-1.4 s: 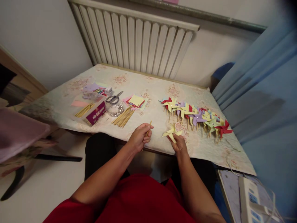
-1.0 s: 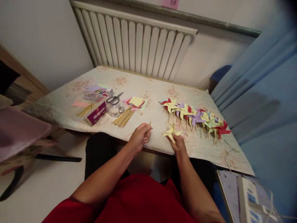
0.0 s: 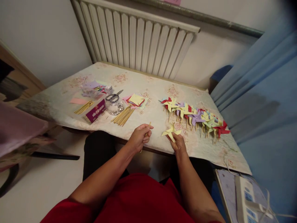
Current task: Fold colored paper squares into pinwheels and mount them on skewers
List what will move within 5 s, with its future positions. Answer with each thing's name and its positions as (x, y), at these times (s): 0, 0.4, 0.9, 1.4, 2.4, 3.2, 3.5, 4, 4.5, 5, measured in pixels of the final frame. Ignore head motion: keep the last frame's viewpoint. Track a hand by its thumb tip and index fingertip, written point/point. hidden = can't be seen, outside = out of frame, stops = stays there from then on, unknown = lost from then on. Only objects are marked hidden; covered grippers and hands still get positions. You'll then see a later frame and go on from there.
wooden skewer: (146, 136) (144, 136) (142, 132) (142, 122) (139, 122) stops
left hand: (152, 129)/(152, 128) (150, 126)/(152, 127) (147, 122)/(148, 125) (148, 114)/(150, 115) (145, 115)/(148, 114) (144, 114)/(143, 116) stops

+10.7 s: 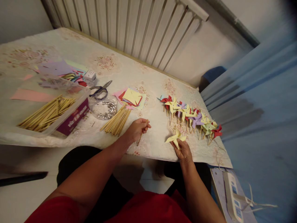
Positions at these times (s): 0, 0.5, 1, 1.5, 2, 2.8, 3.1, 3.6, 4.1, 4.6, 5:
yellow paper pinwheel: (175, 138) (176, 137) (176, 138) (176, 138) (176, 137) (176, 138) (176, 137) (176, 137) (175, 137) (163, 131) (150, 130)
wooden skewer: (141, 133) (143, 133) (147, 130) (144, 133) (143, 133) (141, 132) (141, 132) (142, 132) (141, 132) (142, 131) (145, 132)
left hand: (149, 123)/(148, 123) (150, 122)/(147, 122) (147, 120)/(144, 122) (139, 123)/(139, 118) (148, 133)/(148, 136) (150, 123)/(147, 124) (151, 124)/(147, 124) (150, 125)/(148, 124) (150, 123)/(147, 125) (151, 125)/(149, 125) (152, 127)/(149, 126)
right hand: (177, 139)/(178, 135) (177, 139)/(179, 135) (177, 139)/(179, 135) (177, 139)/(179, 135) (177, 139)/(178, 135) (177, 139)/(178, 134) (177, 139)/(178, 135) (177, 139)/(178, 135) (177, 139)/(178, 136) (163, 133)/(164, 130) (152, 131)/(152, 132)

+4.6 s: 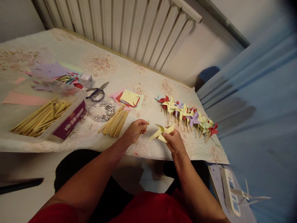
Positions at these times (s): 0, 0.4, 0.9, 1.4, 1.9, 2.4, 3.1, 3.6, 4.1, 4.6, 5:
yellow paper pinwheel: (162, 131) (149, 130) (149, 129) (149, 130) (149, 129) (151, 130) (153, 129) (152, 126) (155, 125) (148, 118) (150, 119)
wooden skewer: (141, 132) (144, 132) hidden hidden hidden hidden hidden (144, 135) (147, 136) (146, 132) (147, 132)
left hand: (149, 126)/(148, 125) (150, 127)/(147, 126) (151, 130)/(149, 128) (152, 130)/(149, 128) (151, 130)/(149, 129) (151, 129)/(149, 129) (153, 129)/(150, 128) (151, 131)/(149, 130) (154, 136)/(151, 134) (149, 127)/(146, 126) (150, 130)/(147, 128)
right hand: (162, 133)/(163, 130) (151, 131)/(151, 132) (154, 129)/(152, 131) (154, 130)/(152, 131) (153, 130)/(152, 131) (152, 130)/(153, 130) (152, 128)/(153, 127) (152, 127)/(154, 126) (158, 125)/(159, 126) (149, 135)/(147, 136) (146, 137)/(146, 137)

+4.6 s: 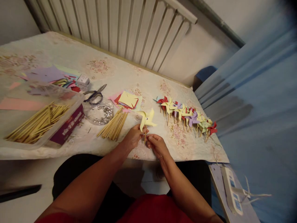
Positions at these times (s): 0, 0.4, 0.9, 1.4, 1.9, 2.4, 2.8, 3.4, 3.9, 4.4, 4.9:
yellow paper pinwheel: (147, 120) (149, 120) (151, 120) (149, 120) (149, 120) (149, 120) (148, 120) (150, 122) (164, 123) (176, 122) (175, 123)
wooden skewer: (145, 134) (147, 134) (149, 133) (147, 133) (146, 133) (147, 134) (146, 135) (149, 136) (163, 138) (177, 134) (178, 135)
left hand: (149, 129)/(145, 128) (150, 132)/(147, 130) (144, 128)/(142, 128) (143, 128)/(142, 131) (146, 131)/(144, 133) (148, 132)/(145, 134) (148, 134)/(145, 136) (147, 134)/(145, 136) (146, 135)/(146, 136) stops
right hand: (148, 137)/(146, 138) (145, 139)/(146, 139) (147, 138)/(148, 137) (146, 139)/(147, 138) (146, 139)/(147, 138) (146, 139)/(147, 138) (146, 141)/(147, 139) (149, 142)/(149, 141) (163, 143)/(162, 142) (177, 139)/(176, 139) (180, 139)/(178, 139)

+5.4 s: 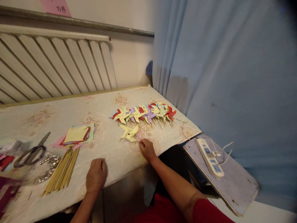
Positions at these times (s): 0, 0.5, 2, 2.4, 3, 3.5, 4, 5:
yellow paper pinwheel: (129, 133) (129, 133) (128, 134) (128, 134) (150, 120) (158, 114) stops
wooden skewer: (138, 141) (137, 142) (137, 142) (138, 141) (156, 130) (161, 125) stops
right hand: (141, 144)/(139, 145) (141, 144)/(139, 145) (141, 144)/(139, 145) (141, 144)/(139, 145) (159, 133)/(157, 134) (163, 129)/(161, 130) stops

